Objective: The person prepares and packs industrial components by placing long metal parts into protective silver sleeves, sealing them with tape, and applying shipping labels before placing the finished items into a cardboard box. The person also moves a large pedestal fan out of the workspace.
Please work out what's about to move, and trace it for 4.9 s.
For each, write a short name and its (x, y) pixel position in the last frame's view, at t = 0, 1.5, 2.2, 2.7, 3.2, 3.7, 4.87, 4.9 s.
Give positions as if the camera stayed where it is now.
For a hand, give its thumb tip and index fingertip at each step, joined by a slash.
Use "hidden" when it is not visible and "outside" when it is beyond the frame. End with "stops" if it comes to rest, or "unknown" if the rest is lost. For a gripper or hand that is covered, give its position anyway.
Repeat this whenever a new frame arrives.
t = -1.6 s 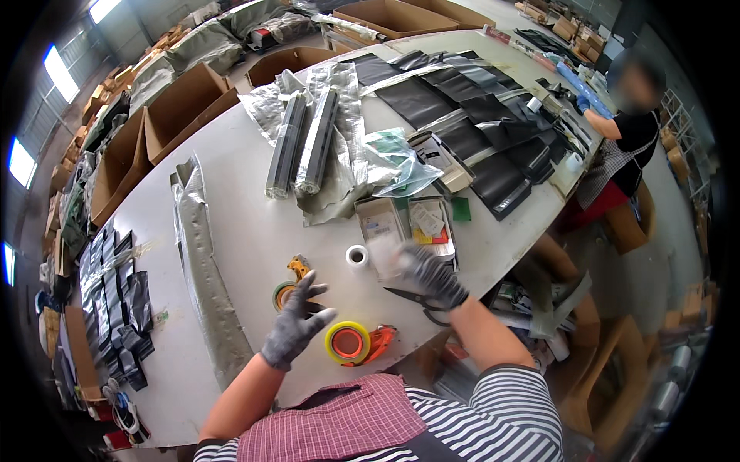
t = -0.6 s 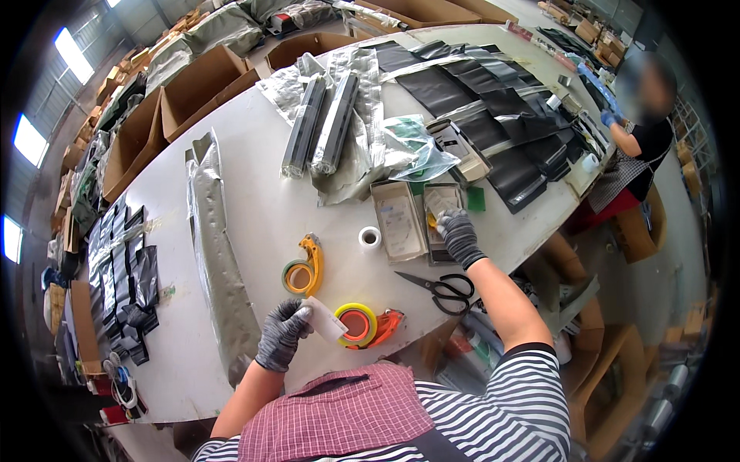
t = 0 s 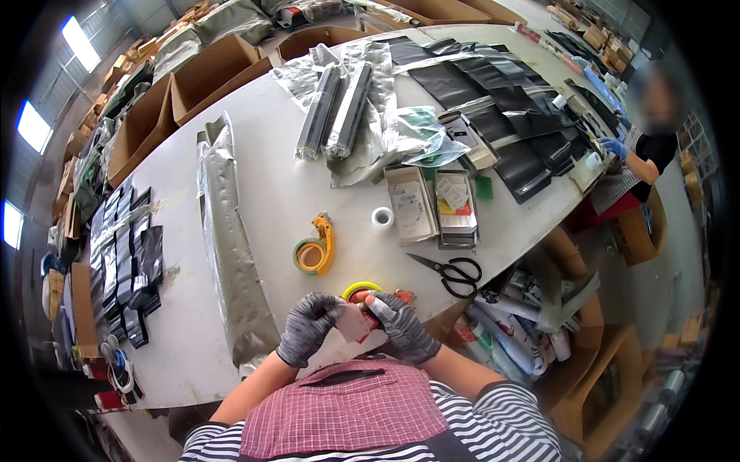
long silver sleeve package: (229, 243) (227, 260) (219, 262) (227, 280) (209, 270) (222, 283) (174, 351) (174, 351)
orange dispenser with yellow tape: (370, 296) (370, 296) (370, 296) (370, 296) (370, 296) (370, 296) (319, 365) (316, 368)
left hand: (340, 312)/(340, 306) (259, 370)/(256, 365) (254, 372)/(252, 368) (239, 371)/(241, 356) (245, 352)/(250, 347) (263, 371)/(266, 373) (267, 431)/(272, 399) (270, 432)/(276, 402)
right hand: (365, 313)/(360, 303) (282, 350)/(278, 347) (271, 327)/(261, 322) (325, 378)/(325, 363) (287, 335)/(288, 336) (297, 357)/(300, 362) (348, 355)/(325, 345) (345, 358)/(323, 349)

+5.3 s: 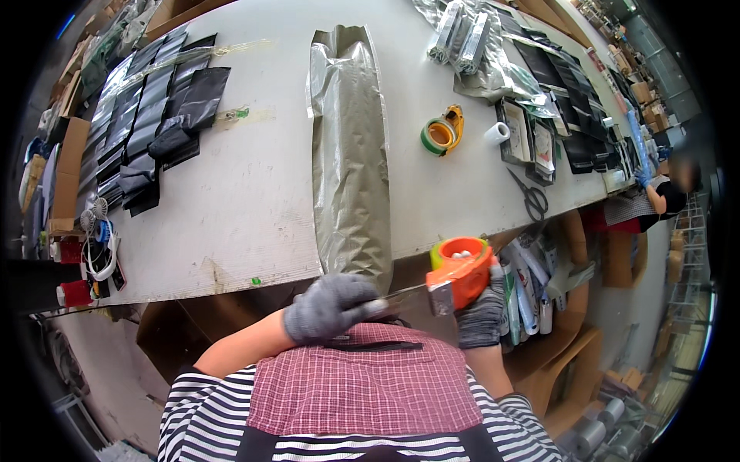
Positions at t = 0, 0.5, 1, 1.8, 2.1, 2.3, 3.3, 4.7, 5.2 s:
long silver sleeve package: (351, 162) (351, 179) (383, 178) (369, 179) (380, 188) (364, 171) (369, 153) (321, 214) (328, 243)
orange dispenser with yellow tape: (459, 269) (392, 276) (380, 297) (437, 326) (386, 319) (459, 296) (496, 195) (492, 204) (492, 204)
left hand: (379, 310)/(371, 308) (331, 294)/(325, 286) (396, 260)/(428, 248) (394, 262)/(426, 241) (402, 260)/(429, 247) (396, 262)/(421, 248) (449, 283)/(435, 270) (284, 319)/(267, 305) (286, 333)/(287, 312)
right hand: (497, 259)/(470, 248) (407, 261)/(394, 258) (401, 287)/(382, 284) (493, 340)/(452, 302) (414, 318)/(383, 300) (519, 305)/(471, 272) (469, 214)/(481, 190) (357, 235)/(362, 239) (394, 322)/(386, 306)

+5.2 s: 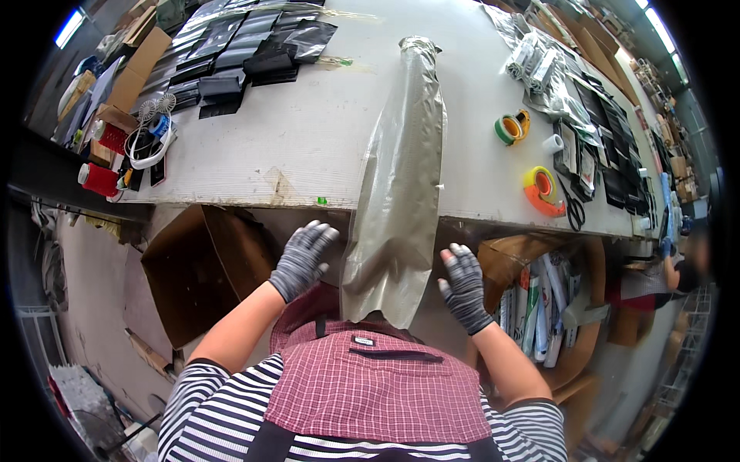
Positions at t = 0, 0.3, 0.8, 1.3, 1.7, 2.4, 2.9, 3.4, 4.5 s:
long silver sleeve package: (401, 185) (402, 178) (409, 178) (407, 172) (414, 162) (414, 162) (414, 162) (414, 162) (431, 162)
yellow dispenser with green tape: (512, 127) (512, 127) (512, 127) (514, 128) (524, 150) (512, 224) (492, 259) (416, 253) (398, 275)
left hand: (329, 266)/(339, 242) (359, 284)/(377, 273) (377, 269)/(379, 274) (374, 265)/(375, 266) (431, 201)/(427, 176) (471, 256)/(475, 246) (360, 251)/(353, 254) (372, 214)/(394, 199) (431, 225)/(468, 214)
right hand: (443, 280)/(440, 258) (422, 285)/(414, 281) (427, 268)/(423, 271) (515, 142)/(512, 131) (551, 141)/(529, 134) (547, 219)/(529, 211) (517, 260)/(503, 251) (430, 250)/(408, 245) (432, 293)/(408, 268)

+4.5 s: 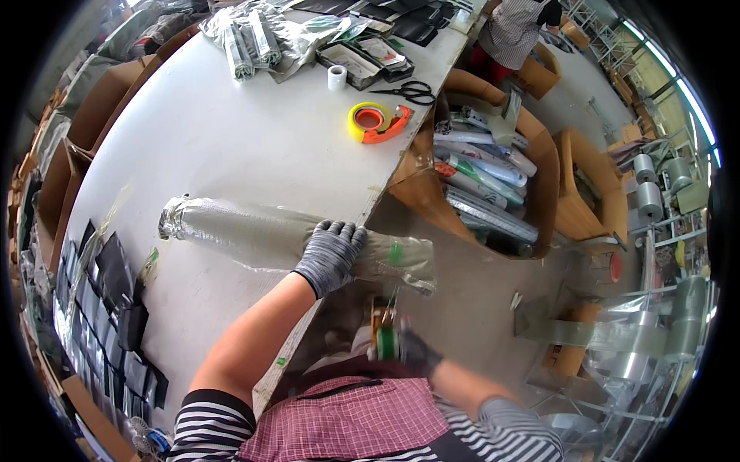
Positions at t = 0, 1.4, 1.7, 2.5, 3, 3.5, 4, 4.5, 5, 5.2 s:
long silver sleeve package: (289, 240) (297, 243) (293, 241) (198, 241) (195, 239) (208, 230) stops
yellow dispenser with green tape: (384, 331) (397, 220) (420, 208) (316, 148) stops
white shipping label: (350, 64) (350, 64) (350, 64) (350, 64) (340, 71) (333, 71) (313, 132) (301, 118) stops
left hand: (352, 272)/(360, 229) (352, 283)/(358, 237) (433, 275)/(424, 257) (294, 282)/(256, 263) (289, 288)/(259, 270) (314, 152)/(294, 149) (329, 148)/(324, 156) (321, 136)/(316, 144) (325, 135)/(319, 141) (322, 139)/(309, 145)
right hand: (417, 304)/(382, 309) (392, 235)/(401, 213) (409, 227)/(416, 208) (368, 114)/(362, 104) (354, 86)/(352, 84) (345, 91)/(337, 89) (343, 132)/(337, 139) (355, 116)/(349, 125) (356, 119)/(352, 130) (357, 121)/(353, 131)

